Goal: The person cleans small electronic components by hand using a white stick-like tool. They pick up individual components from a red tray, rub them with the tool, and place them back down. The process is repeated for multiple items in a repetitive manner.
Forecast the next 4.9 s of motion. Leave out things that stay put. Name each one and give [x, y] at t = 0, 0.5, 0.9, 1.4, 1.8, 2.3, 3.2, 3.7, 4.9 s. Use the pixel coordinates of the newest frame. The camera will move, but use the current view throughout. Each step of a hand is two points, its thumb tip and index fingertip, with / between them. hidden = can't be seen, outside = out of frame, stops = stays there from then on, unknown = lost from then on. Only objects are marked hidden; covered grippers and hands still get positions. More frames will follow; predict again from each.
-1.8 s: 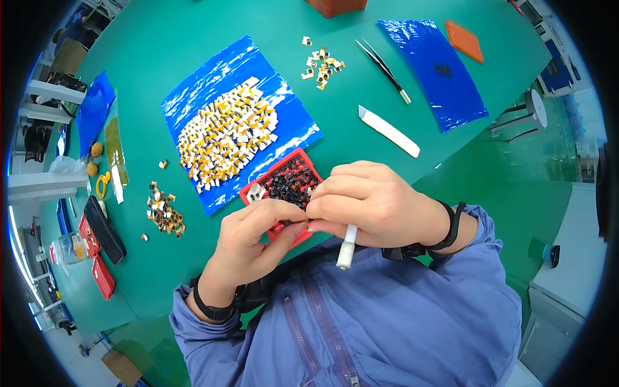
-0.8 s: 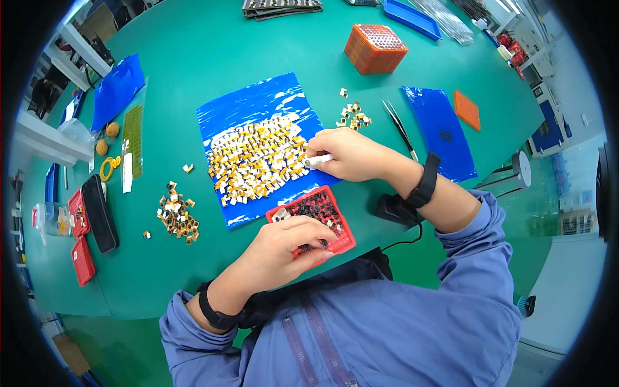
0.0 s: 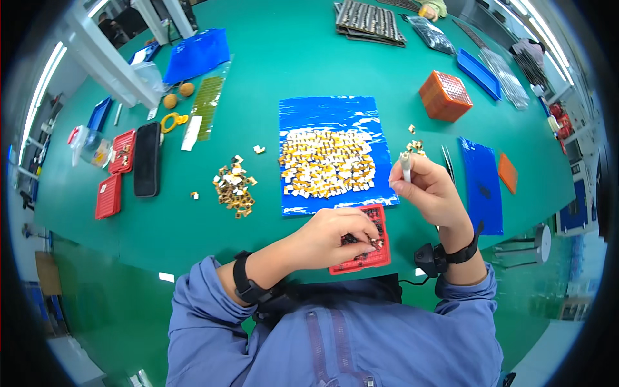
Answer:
white stick tool with wrapped tip: [407, 170] [379, 180] [375, 188] [369, 210] [366, 219] [368, 216] [377, 221] [373, 226] [389, 208]
small gold and white component: hidden hidden [223, 171] [226, 167] [336, 210] [342, 215] [347, 228] [348, 229] [354, 246]
left hand: [367, 248]/[374, 240] [270, 181]/[267, 168] [220, 175]/[215, 171] [221, 172]/[225, 166] [329, 206]/[335, 203] [337, 209]/[334, 208] [341, 224]/[337, 220] [343, 225]/[338, 222] [348, 248]/[345, 239]
right hand: [393, 184]/[391, 176] [380, 186]/[368, 183] [373, 196]/[365, 189] [370, 221]/[359, 209] [373, 214]/[368, 223] [373, 217]/[368, 218] [374, 228]/[376, 224] [376, 234]/[379, 229] [387, 222]/[392, 210]

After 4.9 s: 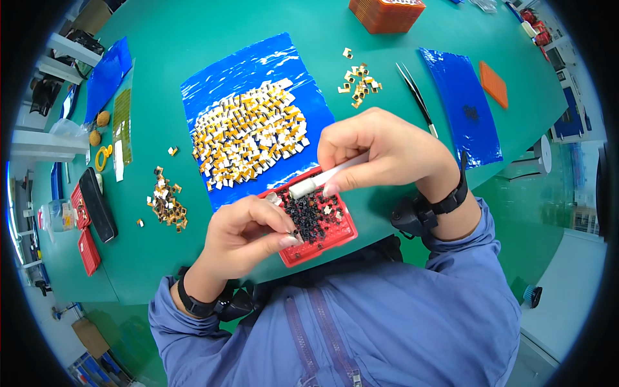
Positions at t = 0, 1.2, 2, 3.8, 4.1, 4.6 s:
white stick tool with wrapped tip: [331, 174] [329, 177] [412, 119] [380, 284] [376, 291] [364, 305]
white-handled blade knife: hidden hidden [407, 167] [348, 262] [346, 266] [334, 276]
small gold and white component: [296, 236] [304, 253] [301, 241] [310, 267] [308, 279] [287, 293]
left hand: [290, 240]/[282, 232] [295, 259]/[294, 255] [288, 241]/[291, 242] [303, 276]/[304, 271] [303, 282]/[302, 278] [281, 294]/[277, 287]
right hand: [331, 195]/[336, 175] [331, 198]/[330, 177] [380, 138]/[384, 123] [362, 259]/[341, 260] [356, 265]/[333, 269] [339, 271]/[317, 278]

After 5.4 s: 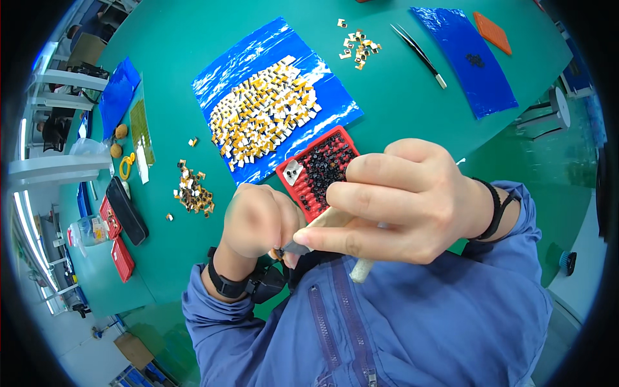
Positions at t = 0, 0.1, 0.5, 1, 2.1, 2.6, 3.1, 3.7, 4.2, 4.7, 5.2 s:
white stick tool with wrapped tip: [366, 263] [364, 264] [362, 261] [362, 259] [383, 252] [411, 205] [404, 209] [404, 211] [402, 216] [415, 211] [439, 152]
white-handled blade knife: [327, 221] [327, 219] [326, 215] [328, 215] [349, 207] [384, 176] [372, 177] [371, 179] [370, 184] [381, 178] [416, 113]
small gold and white component: [277, 253] [276, 252] [278, 247] [285, 245] [292, 238] [328, 226] [330, 232] [330, 234] [331, 236] [337, 222] [334, 223]
left hand: [269, 255]/[269, 240] [268, 254]/[270, 240] [271, 249]/[273, 234] [276, 244]/[277, 233] [285, 231]/[285, 233] [326, 230]/[321, 227] [321, 244]/[323, 235] [322, 245]/[324, 234] [321, 247]/[323, 237] [329, 229]/[329, 222] [326, 229]/[325, 225]
right hand: [337, 219]/[312, 230] [337, 220]/[312, 229] [335, 211]/[311, 224] [337, 238]/[315, 221] [359, 245]/[334, 214] [391, 187]/[373, 176] [386, 191]/[372, 179] [387, 193]/[371, 181] [385, 197]/[369, 186] [392, 191]/[377, 181] [411, 140]/[411, 120]

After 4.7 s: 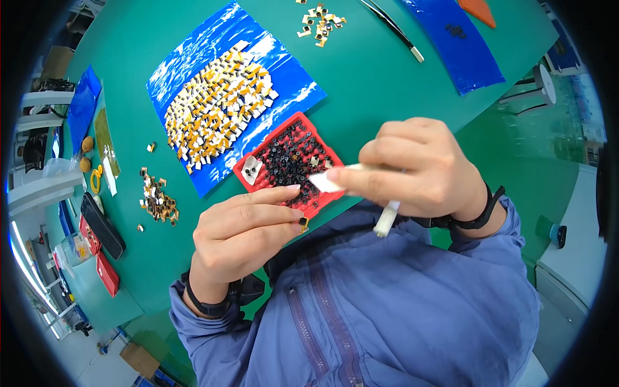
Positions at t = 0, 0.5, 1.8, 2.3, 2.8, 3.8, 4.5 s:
white stick tool with wrapped tip: [393, 206] [419, 135] [365, 257] [365, 254] [375, 209] [388, 117] [398, 24]
white-handled blade knife: [348, 172] [386, 90] [401, 103] stops
small gold and white component: [304, 223] [300, 225] [311, 247] [313, 245] [314, 243] hidden hidden
left hand: [296, 231]/[294, 225] [292, 232]/[290, 229] [294, 261]/[299, 253] [295, 261]/[301, 250] [297, 259]/[300, 248] [285, 198]/[286, 182] [282, 184]/[281, 172]
right hand: [365, 184]/[345, 174] [385, 122]/[383, 100] [320, 258]/[323, 232] [321, 256]/[325, 231] unknown

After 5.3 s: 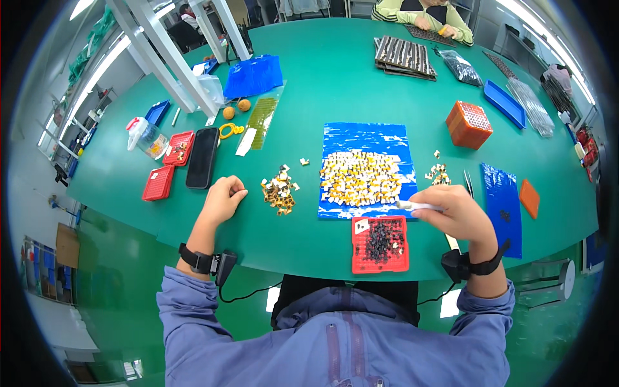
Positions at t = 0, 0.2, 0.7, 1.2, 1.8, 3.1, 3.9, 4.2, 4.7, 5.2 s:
white stick tool with wrapped tip: [423, 206] [411, 209] [406, 224] [406, 224] [403, 229] [399, 225] [397, 229] [396, 225] stops
left hand: [244, 193]/[238, 191] [254, 190]/[250, 190] [385, 220]/[387, 218] [383, 223]/[383, 222] [383, 229]/[381, 227] [375, 221]/[374, 219] [375, 222]/[368, 221] [373, 219]/[369, 217] stops
right hand: [417, 214]/[413, 203] [406, 219]/[401, 207] [409, 219]/[414, 233] [406, 228]/[405, 226] [407, 232]/[403, 231] [403, 226]/[401, 229] [398, 235]/[404, 224] [401, 228]/[403, 230] [398, 235]/[399, 228] [399, 230]/[402, 223]

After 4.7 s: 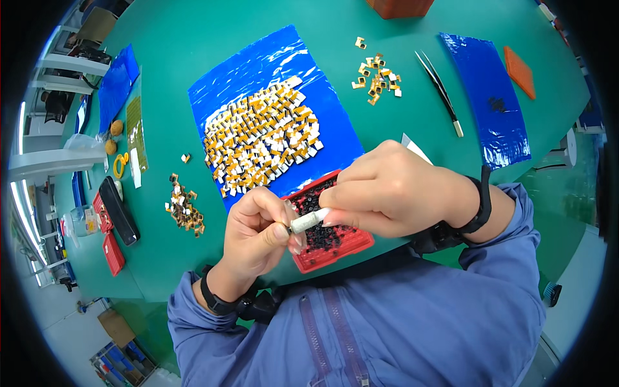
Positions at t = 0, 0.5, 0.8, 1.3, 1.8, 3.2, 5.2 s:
right hand: [334, 222]/[332, 208] [331, 216]/[332, 202] [332, 220]/[333, 215] [331, 217]/[334, 204] [333, 214]/[350, 222] stops

